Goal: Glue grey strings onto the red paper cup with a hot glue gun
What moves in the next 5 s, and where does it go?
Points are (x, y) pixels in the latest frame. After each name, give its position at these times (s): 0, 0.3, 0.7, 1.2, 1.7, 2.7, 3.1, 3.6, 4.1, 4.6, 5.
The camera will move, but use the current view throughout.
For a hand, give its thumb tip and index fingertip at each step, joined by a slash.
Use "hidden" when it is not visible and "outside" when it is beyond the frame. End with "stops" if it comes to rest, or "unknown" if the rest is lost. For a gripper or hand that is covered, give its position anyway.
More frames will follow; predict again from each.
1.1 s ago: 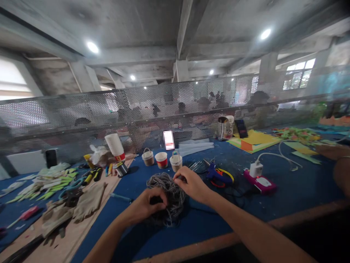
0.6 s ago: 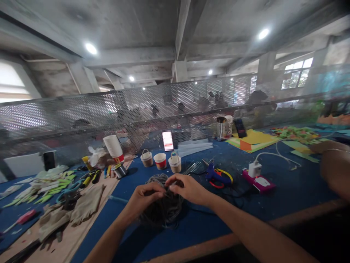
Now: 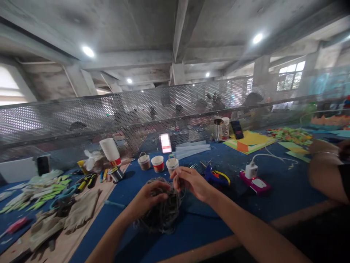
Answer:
left hand: (168, 193)/(171, 187) (164, 191)/(166, 190) (166, 187)/(168, 188) (162, 185)/(162, 191) (159, 191)/(158, 180) (164, 193)/(165, 170) (155, 177)/(158, 179) (152, 178)/(152, 164) (148, 179)/(149, 173) (168, 196)/(169, 190) (161, 188)/(165, 180)
right hand: (178, 170)/(172, 179) (187, 161)/(181, 168) (168, 192)/(169, 190) (183, 164)/(180, 173) (180, 167)/(176, 182) (169, 189)/(170, 190) (176, 170)/(176, 178) (170, 202)/(168, 196) (176, 171)/(179, 178) (182, 166)/(184, 173) (169, 186)/(171, 178)

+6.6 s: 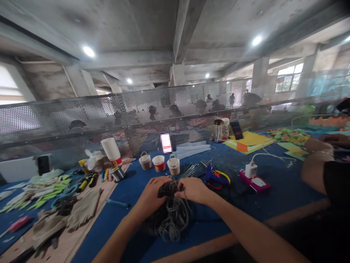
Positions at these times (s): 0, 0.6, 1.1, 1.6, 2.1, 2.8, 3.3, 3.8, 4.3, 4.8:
tangled grey string bundle: (170, 213) (160, 205) (164, 202) (162, 202) (159, 199) (171, 199) (159, 200) (162, 203) (159, 202) (163, 202)
left hand: (166, 195)/(172, 181) (152, 173)/(154, 174) (160, 187)/(163, 170) (154, 176)/(162, 176) (143, 172)/(155, 170) (178, 204)/(176, 197) (158, 177)/(160, 181) (161, 182)/(161, 171) (165, 181)/(165, 184) (166, 192)/(169, 183)
right hand: (176, 193)/(179, 190) (172, 188)/(177, 186) (178, 172)/(174, 177) (180, 168)/(173, 179) (176, 176)/(177, 184) (176, 171)/(172, 172) (174, 188)/(173, 181) (175, 179)/(173, 187) (172, 190)/(173, 183) (181, 164)/(180, 170)

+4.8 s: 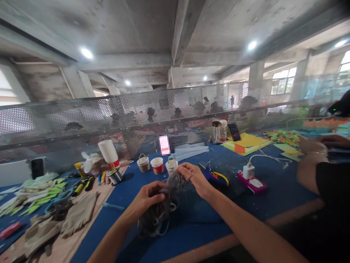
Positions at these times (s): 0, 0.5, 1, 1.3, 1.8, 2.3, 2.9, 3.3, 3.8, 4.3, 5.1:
tangled grey string bundle: (161, 205) (163, 211) (162, 209) (165, 206) (158, 205) (155, 203) (152, 205) (159, 208) (155, 208) (157, 208) (160, 208)
left hand: (165, 194)/(167, 186) (168, 194)/(168, 196) (166, 192)/(169, 184) (161, 204)/(170, 191) (153, 193)/(162, 183) (154, 179)/(154, 177) (142, 172)/(157, 180) (161, 198)/(165, 189) (153, 195)/(161, 188) (153, 195)/(162, 185) (163, 192)/(166, 192)
right hand: (180, 167)/(178, 172) (197, 153)/(191, 162) (173, 181)/(170, 185) (184, 165)/(178, 170) (187, 162)/(184, 167) (175, 191)/(176, 192) (176, 185)/(175, 190) (198, 155)/(192, 157) (177, 188)/(175, 185) (180, 174)/(176, 178) (178, 173)/(174, 170)

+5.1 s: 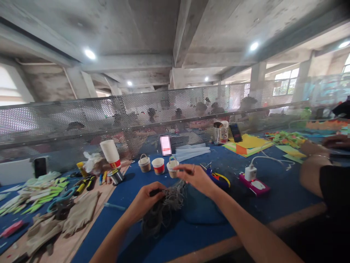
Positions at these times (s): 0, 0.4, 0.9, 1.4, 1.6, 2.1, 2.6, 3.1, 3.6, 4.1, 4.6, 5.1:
tangled grey string bundle: (161, 209) (162, 212) (162, 210) (164, 206) (167, 207) (165, 209) (163, 203) (174, 198) (170, 205) (165, 206) stops
left hand: (164, 193)/(167, 193) (165, 193)/(169, 192) (165, 191)/(169, 190) (164, 186)/(167, 187) (158, 186)/(165, 187) (167, 190)/(168, 192) (161, 191)/(165, 180) (162, 205)/(165, 195) (161, 190)/(156, 189) (151, 187)/(155, 186) (165, 193)/(171, 182) (163, 185)/(169, 186)
right hand: (180, 174)/(175, 170) (174, 187)/(173, 189) (175, 181)/(173, 179) (176, 179)/(177, 182) (179, 175)/(180, 178) (183, 167)/(183, 172) (172, 192)/(171, 188) (185, 165)/(184, 171) (187, 165)/(185, 169) (210, 148)/(204, 156) (181, 174)/(177, 178) (175, 183)/(171, 178)

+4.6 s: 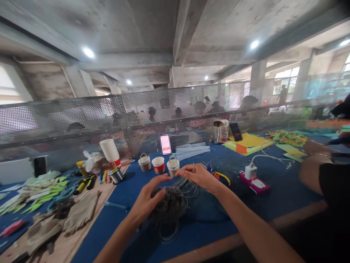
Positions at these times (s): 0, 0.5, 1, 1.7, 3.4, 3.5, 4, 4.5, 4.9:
tangled grey string bundle: (169, 205) (167, 207) (169, 206) (169, 207) (158, 215) (157, 216) (160, 214) stops
red paper cup: (159, 164) (159, 164) (159, 164) (159, 164) (159, 164) (159, 164) (159, 164) (159, 161) (157, 158)
left hand: (165, 191)/(171, 181) (163, 184)/(169, 185) (169, 196)/(172, 183) (164, 203)/(173, 188) (156, 167)/(158, 171) (151, 167)/(153, 171) (152, 172)/(153, 170) (161, 164)/(160, 159) (152, 163)/(151, 165)
right hand: (181, 173)/(177, 176) (175, 181)/(171, 177) (179, 173)/(174, 178) (197, 157)/(194, 159) (184, 160)/(179, 160) (183, 166)/(180, 166) (185, 184)/(178, 187) (186, 182)/(182, 189) (176, 172)/(177, 160)

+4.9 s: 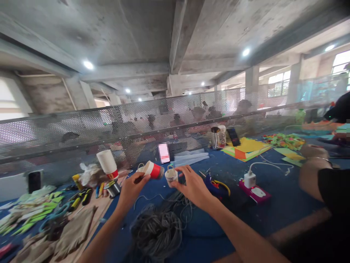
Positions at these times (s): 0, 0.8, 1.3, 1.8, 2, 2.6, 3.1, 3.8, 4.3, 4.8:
red paper cup: (154, 170) (161, 185) (160, 184) (155, 190) (156, 191) (155, 190) (155, 190) (152, 188) stops
left hand: (150, 176)/(149, 177) (157, 190)/(155, 185) (158, 188)/(160, 182) (156, 191)/(158, 186) (156, 191)/(158, 186) (159, 195)/(160, 185) (159, 195)/(160, 187) (156, 191)/(156, 185) stops
right hand: (174, 184)/(174, 171) (171, 196)/(169, 176) (170, 194)/(169, 174) (168, 193)/(165, 178) (168, 195)/(165, 178) (166, 197)/(165, 179) (169, 192)/(165, 179) (204, 179)/(204, 178) (175, 202)/(173, 199) (170, 202)/(171, 199)

